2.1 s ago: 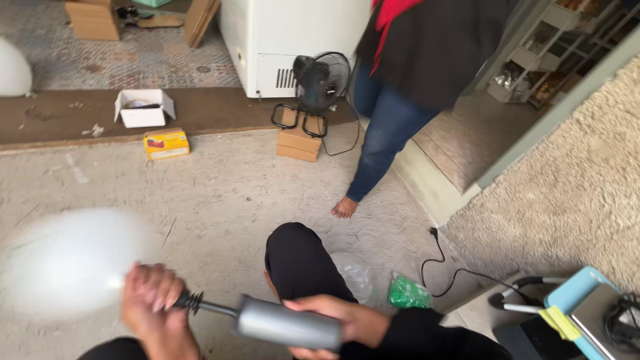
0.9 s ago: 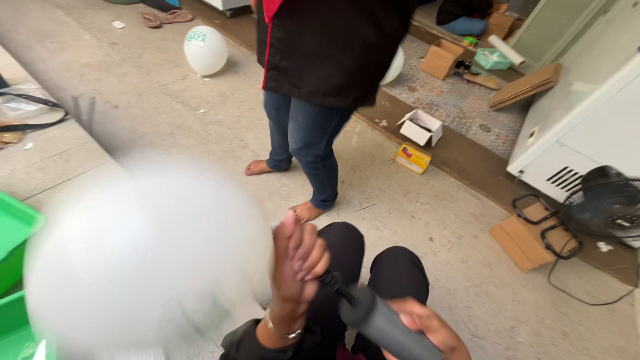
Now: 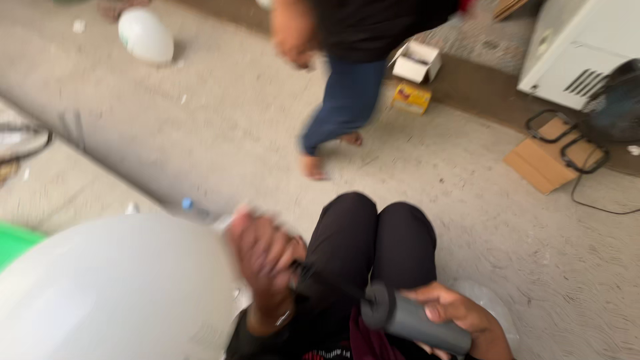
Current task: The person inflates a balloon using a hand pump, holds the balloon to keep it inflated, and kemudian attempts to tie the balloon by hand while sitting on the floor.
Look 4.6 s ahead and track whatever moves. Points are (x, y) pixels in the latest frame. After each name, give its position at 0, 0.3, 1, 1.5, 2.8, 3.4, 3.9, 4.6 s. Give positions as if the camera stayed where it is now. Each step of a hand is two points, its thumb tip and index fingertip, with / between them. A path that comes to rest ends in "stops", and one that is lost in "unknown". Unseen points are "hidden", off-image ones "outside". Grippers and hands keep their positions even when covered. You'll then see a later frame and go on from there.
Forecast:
white balloon with green print: (115, 300) (310, 149) (357, 216) (370, 262) (367, 240) (362, 249) (357, 249) (370, 241)
gray hand pump: (410, 318) (381, 286) (423, 330) (435, 339) (436, 328) (435, 330) (433, 330) (414, 300)
left hand: (238, 215)/(249, 241) (313, 172)/(311, 197) (379, 243)/(373, 251) (388, 259)/(382, 265) (383, 238)/(377, 246) (390, 253)/(386, 258) (391, 256)/(388, 252) (392, 246)/(387, 252)
right hand: (423, 310)/(382, 299) (405, 281)/(374, 291) (422, 302)/(410, 290) (425, 301)/(410, 307) (435, 300)/(412, 310) (429, 297)/(407, 302) (431, 296)/(410, 305) (420, 279)/(398, 286)

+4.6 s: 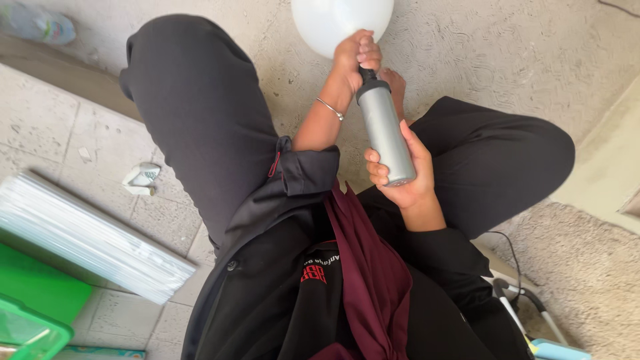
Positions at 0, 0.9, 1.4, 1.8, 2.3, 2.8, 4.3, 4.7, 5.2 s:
white balloon with green print: (340, 20) hidden hidden outside outside outside (317, 1) (307, 5) (343, 12)
gray hand pump: (385, 132) (400, 83) (427, 160) (410, 147) (412, 152) (418, 169) (416, 153) (423, 156) (446, 108)
right hand: (407, 126)/(377, 132) (468, 107)/(421, 72) (425, 202)/(433, 120) (436, 159)/(401, 152) (437, 158)/(401, 157) (440, 168)/(405, 173) (446, 154)/(408, 153) (454, 164)/(411, 160) (430, 158)/(466, 92)

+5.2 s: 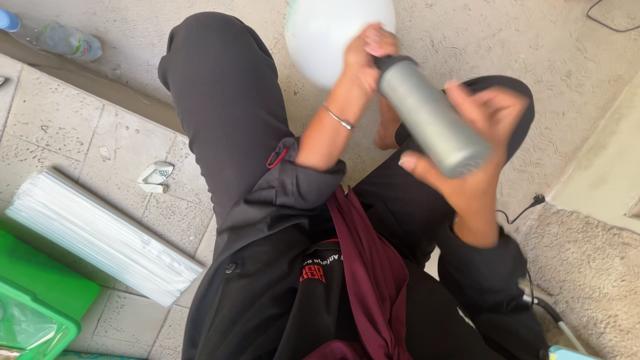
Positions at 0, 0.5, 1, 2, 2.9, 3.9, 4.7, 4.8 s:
white balloon with green print: (335, 32) (343, 15) (344, 27) (354, 48) (384, 48) (367, 49) (357, 28) (373, 39)
gray hand pump: (432, 115) (451, 116) (527, 132) (554, 124) (497, 109) (448, 133) (409, 146) (411, 143)
left hand: (378, 23)/(366, 39) (390, 35)/(379, 49) (385, 36)/(376, 46) (391, 29)/(381, 44) (417, 53)/(406, 62) (406, 50)/(394, 67) (406, 33)/(394, 48) (410, 30)/(397, 46)
right hand: (411, 155)/(442, 93) (415, 132)/(454, 107) (510, 137)/(562, 115) (527, 141)/(589, 98) (471, 112)/(507, 94) (427, 157)/(471, 134) (416, 141)/(396, 142) (421, 133)/(397, 139)

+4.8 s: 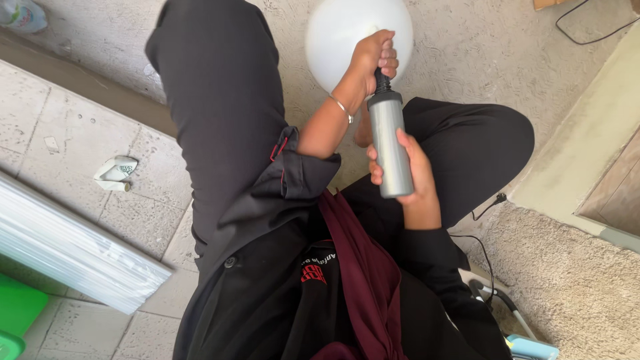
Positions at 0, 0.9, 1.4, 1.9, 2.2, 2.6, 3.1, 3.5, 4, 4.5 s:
white balloon with green print: (355, 38) (346, 35) (309, 34) (316, 46) (319, 44) (316, 36) (314, 41) (308, 34) (325, 50) (308, 41)
gray hand pump: (390, 143) (379, 146) (362, 147) (371, 145) (381, 189) (382, 178) (364, 185) (346, 156) (358, 161) (357, 168)
left hand: (390, 32)/(378, 47) (363, 54)/(359, 62) (356, 56)/(346, 66) (359, 52)/(349, 64) (348, 44)/(340, 55) (354, 45)/(346, 57) (342, 49)/(333, 60) (337, 51)/(324, 61) (351, 58)/(338, 66) (344, 56)/(335, 64)
right hand: (402, 134)/(379, 139) (392, 129)/(362, 131) (376, 129)/(353, 136) (387, 125)/(361, 130) (397, 167)/(369, 171) (402, 157)/(374, 161) (392, 164)/(367, 169) (381, 143)/(356, 149) (392, 145)/(365, 152) (389, 151)/(363, 158)

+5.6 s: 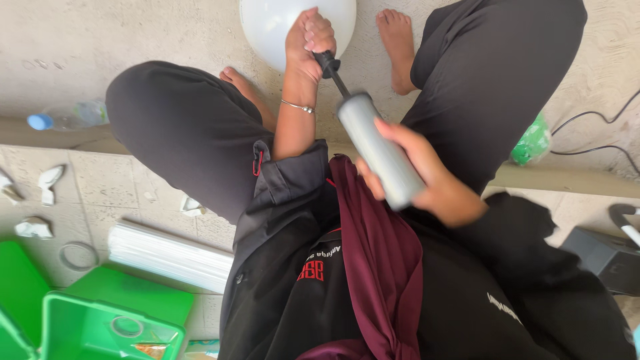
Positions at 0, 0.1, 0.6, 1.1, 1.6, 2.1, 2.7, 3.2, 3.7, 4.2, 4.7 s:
white balloon with green print: (292, 25) (279, 35) (282, 33) (284, 31) (281, 13) (278, 23) (282, 19) (286, 22) (281, 2) outside hidden
gray hand pump: (378, 148) (394, 162) (389, 162) (404, 155) (405, 155) (409, 154) (405, 139) (411, 154) (416, 156) (435, 216) (423, 275)
right hand: (382, 121)/(361, 142) (394, 127)/(368, 150) (396, 135)/(368, 149) (400, 129)/(369, 145) (398, 134)/(368, 150) (400, 130)/(367, 152) (399, 109)/(367, 135) (401, 118)/(371, 144) (406, 124)/(378, 150) (459, 170)/(417, 202) (452, 211)/(378, 181)

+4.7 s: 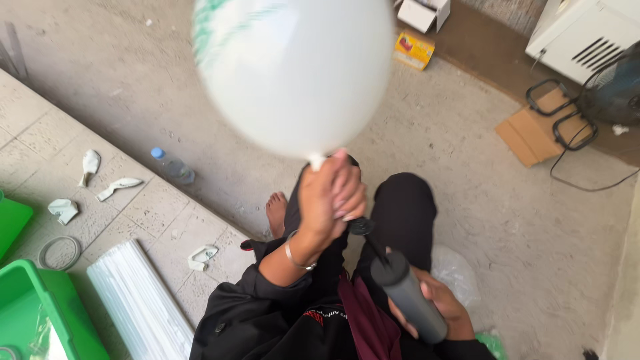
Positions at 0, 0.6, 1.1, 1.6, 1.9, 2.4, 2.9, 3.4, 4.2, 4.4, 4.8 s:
white balloon with green print: (295, 65) (257, 46) (172, 66) (298, 77) (246, 80) (202, 99) (239, 81) (238, 119) (249, 150) (255, 153) (175, 184)
gray hand pump: (406, 295) (412, 299) (411, 302) (399, 300) (385, 282) (390, 279) (384, 268) (389, 271) (365, 256) (354, 250) (292, 239)
white sheet of paper: hidden hidden hidden hidden hidden hidden (569, 112) (569, 112) (569, 112) (362, 113) (367, 261)
left hand: (342, 154)/(333, 193) (339, 172)/(332, 222) (337, 186)/(331, 235) (351, 187)/(342, 234) (363, 166)/(345, 208) (368, 171)/(352, 212) (355, 163)/(343, 201) (327, 150)/(324, 176) (315, 172)/(313, 190) (303, 170)/(301, 189) (218, 172)/(225, 192)
right hand: (427, 279)/(383, 262) (427, 274)/(386, 284) (423, 276)/(379, 285) (421, 277)/(378, 283) (411, 256)/(383, 294) (416, 256)/(391, 293) (407, 245)/(370, 261) (401, 242)/(381, 271) (378, 193)/(426, 140) (390, 150)/(418, 116) (415, 266)/(389, 269)

